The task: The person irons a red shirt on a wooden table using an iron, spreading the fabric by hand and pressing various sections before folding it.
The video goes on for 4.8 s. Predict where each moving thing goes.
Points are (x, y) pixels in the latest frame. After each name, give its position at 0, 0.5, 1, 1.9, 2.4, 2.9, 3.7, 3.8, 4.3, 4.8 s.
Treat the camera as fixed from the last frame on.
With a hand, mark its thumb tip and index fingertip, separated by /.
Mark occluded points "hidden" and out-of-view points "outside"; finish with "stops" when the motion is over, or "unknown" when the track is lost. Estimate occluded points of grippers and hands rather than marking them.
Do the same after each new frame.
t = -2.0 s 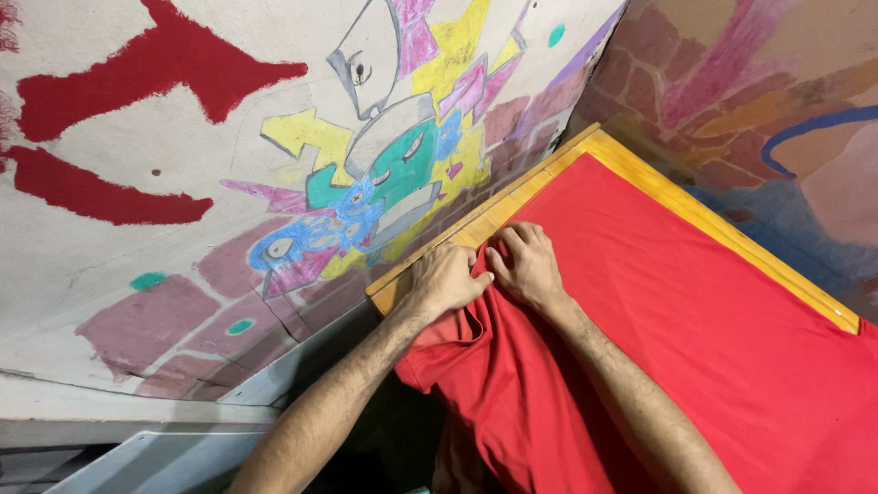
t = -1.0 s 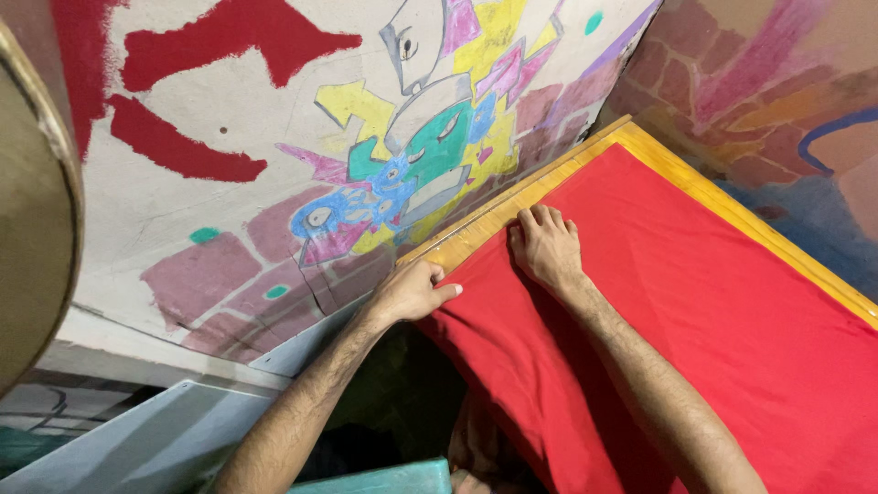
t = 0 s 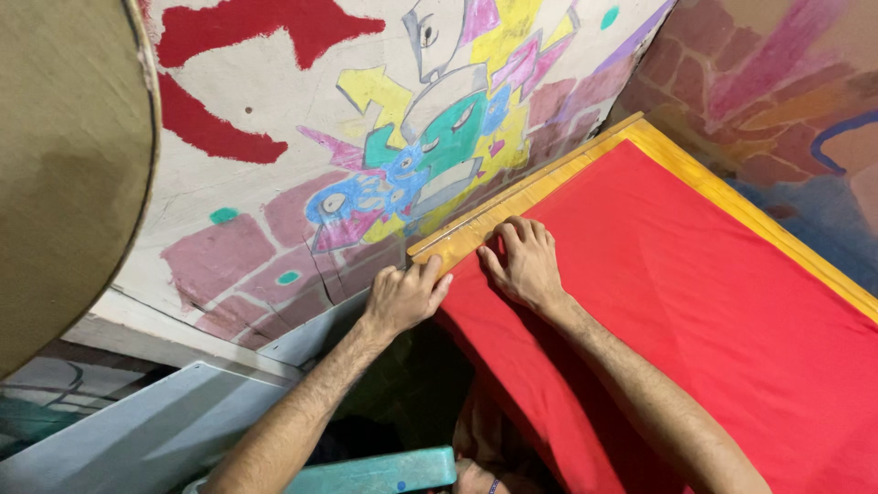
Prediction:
red shirt: (689, 360) (700, 380) (708, 409) (687, 405) (726, 411) (732, 396) (738, 392) (744, 393) (773, 397) (785, 397)
left hand: (447, 277)/(432, 263) (569, 271)/(561, 263) (735, 369)/(745, 347) outside outside outside outside outside outside outside
right hand: (483, 250)/(495, 235) (575, 250)/(575, 236) (751, 349)/(762, 332) outside outside outside outside outside outside outside

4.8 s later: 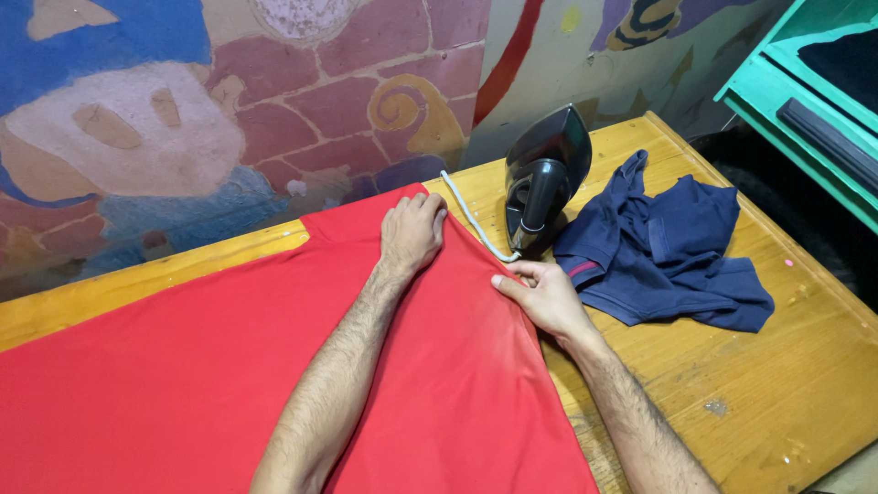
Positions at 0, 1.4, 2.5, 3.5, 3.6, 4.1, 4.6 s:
red shirt: (261, 405) (267, 417) (258, 443) (272, 437) (272, 439) (261, 434) (261, 434)
left hand: (442, 214)/(439, 211) (461, 247)/(437, 221) (461, 363)/(426, 295) (366, 357)/(370, 313) (367, 362)/(369, 314) (453, 305)/(444, 261) (459, 304)/(454, 249)
right hand: (496, 281)/(491, 277) (500, 289)/(516, 281) (458, 332)/(451, 291) (455, 339)/(449, 295) (460, 337)/(456, 295) (500, 256)/(532, 233) (535, 209)/(544, 214)

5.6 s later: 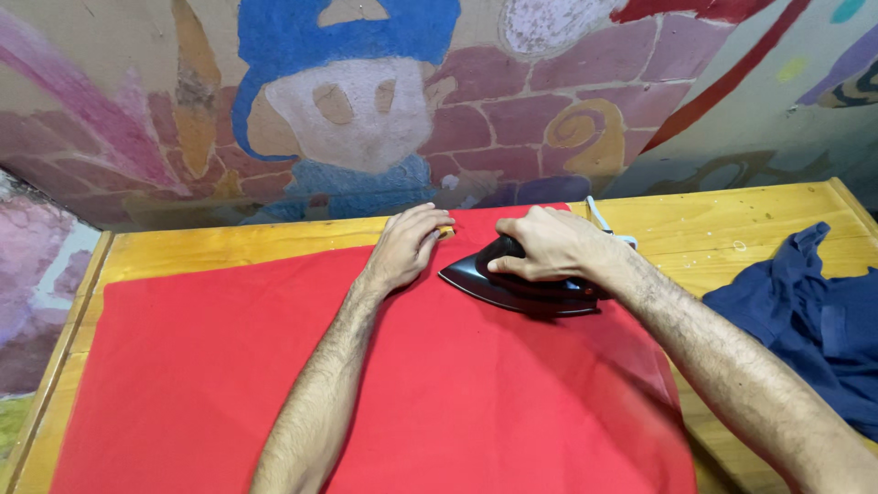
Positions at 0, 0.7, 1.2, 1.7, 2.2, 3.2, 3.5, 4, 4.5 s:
black iron with white cord: (528, 279) (539, 274) (581, 269) (618, 296) (571, 306) (632, 360) (652, 376) (617, 367) (527, 312)
left hand: (437, 236)/(449, 220) (452, 257)/(458, 245) (460, 275)/(467, 246) (461, 277)/(466, 250) (508, 281)/(520, 263) (519, 322)/(526, 275) (520, 322)/(525, 276) (496, 333)/(504, 316) (432, 299)/(443, 278)
right hand: (494, 269)/(518, 244) (506, 266)/(525, 235) (556, 256)/(576, 226) (605, 302)/(618, 278) (560, 311)/(587, 285) (643, 394)/(637, 362) (669, 418)/(667, 382) (628, 375)/(639, 341) (492, 298)/(512, 277)

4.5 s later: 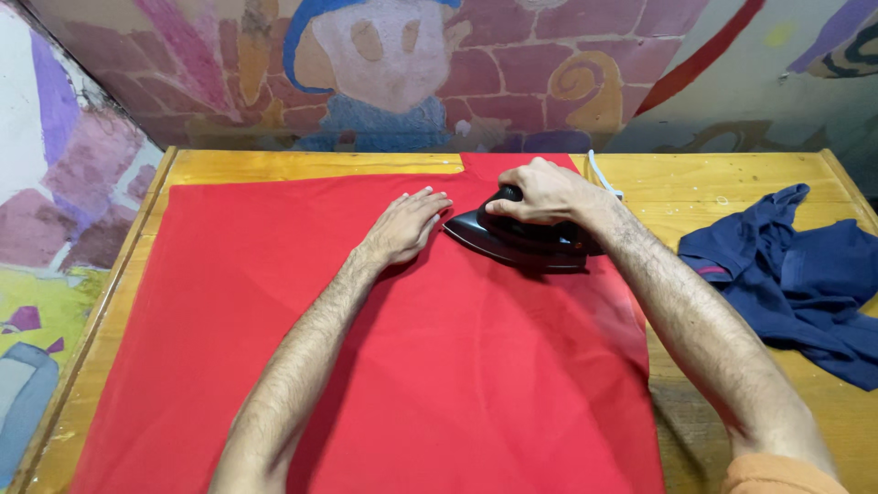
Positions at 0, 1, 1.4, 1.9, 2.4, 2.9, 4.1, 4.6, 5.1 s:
black iron with white cord: (521, 233) (528, 281) (547, 302) (554, 293) (553, 279) (518, 249) (505, 201) (548, 179) (475, 127)
left hand: (436, 220)/(447, 203) (446, 230)/(449, 195) (449, 228)/(451, 198) (476, 248)/(470, 241) (473, 229)/(464, 222) (424, 217)/(421, 211) (411, 218)/(409, 210) (410, 193)/(405, 186) (371, 134)/(381, 112)
right hand: (490, 209)/(509, 195) (510, 281)/(533, 262) (541, 314)/(542, 291) (544, 298)/(556, 277) (540, 278)/(562, 260) (492, 242)/(522, 228) (470, 158)/(504, 153) (515, 145)/(541, 132) (448, 109)/(471, 92)

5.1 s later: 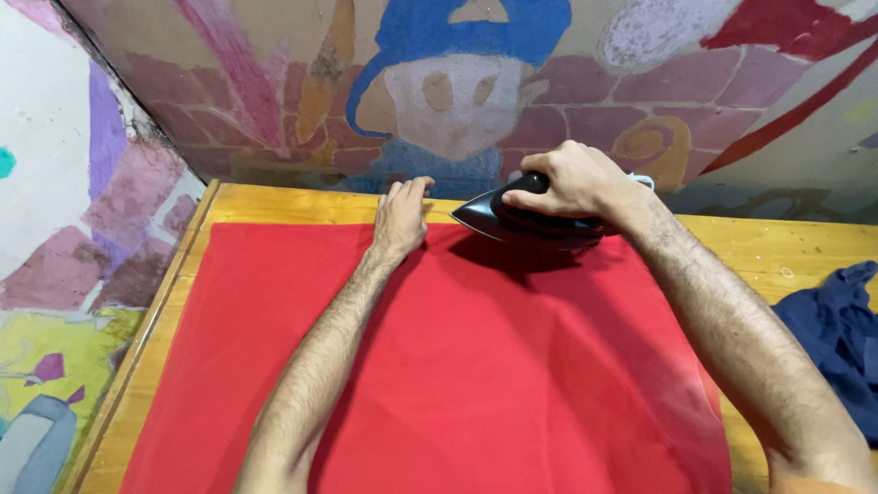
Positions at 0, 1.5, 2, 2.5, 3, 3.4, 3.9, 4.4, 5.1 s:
black iron with white cord: (532, 217) (453, 254) (457, 279) (466, 325) (473, 362) (473, 389) (451, 376) (408, 346) (372, 302)
left hand: (418, 207)/(429, 187) (380, 256)/(382, 227) (385, 265)/(382, 226) (392, 279)/(382, 230) (397, 332)/(400, 303) (393, 384)/(396, 325) (360, 420)/(350, 326) (343, 393)/(318, 317) (321, 373)/(300, 318)
right hand: (509, 200)/(529, 181) (417, 221)/(446, 205) (421, 260)/(455, 249) (434, 319)/(472, 303) (449, 367)/(477, 344) (462, 405)/(476, 373) (431, 387)/(455, 350) (375, 346)/(409, 314) (333, 291)/(367, 266)

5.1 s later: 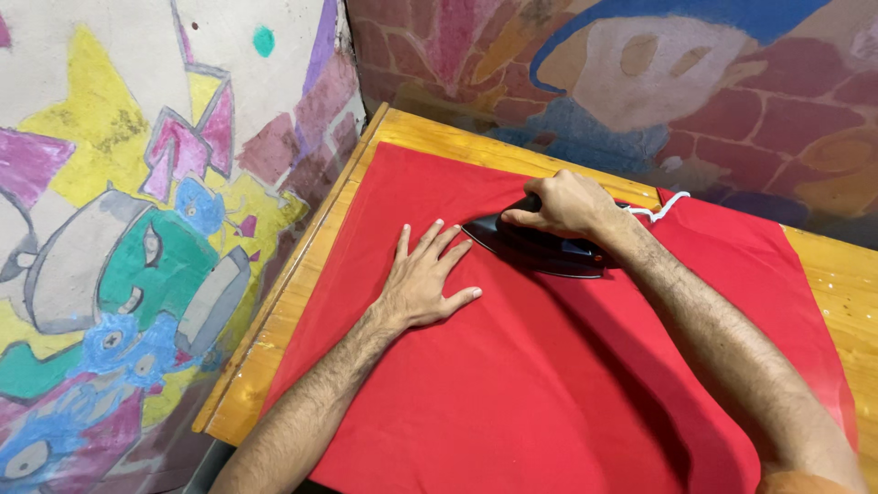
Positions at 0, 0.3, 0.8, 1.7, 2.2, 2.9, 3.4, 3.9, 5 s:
black iron with white cord: (538, 242) (525, 216) (509, 195) (493, 201) (456, 187) (436, 180) (439, 185) (428, 204) (422, 202)
left hand: (477, 294)/(466, 238) (477, 294)/(464, 240) (472, 294)/(461, 241) (436, 246)/(414, 206) (439, 254)/(413, 208) (436, 257)/(413, 210) (363, 211)/(357, 188) (351, 223)/(346, 196) (345, 204)/(344, 174)
right hand: (506, 220)/(538, 206) (493, 191)/(524, 179) (478, 161)/(509, 153) (456, 168)/(490, 163) (420, 154)/(454, 147) (398, 135)/(435, 132) (397, 161)/(435, 147) (387, 183)/(422, 166) (378, 180)/(411, 165)

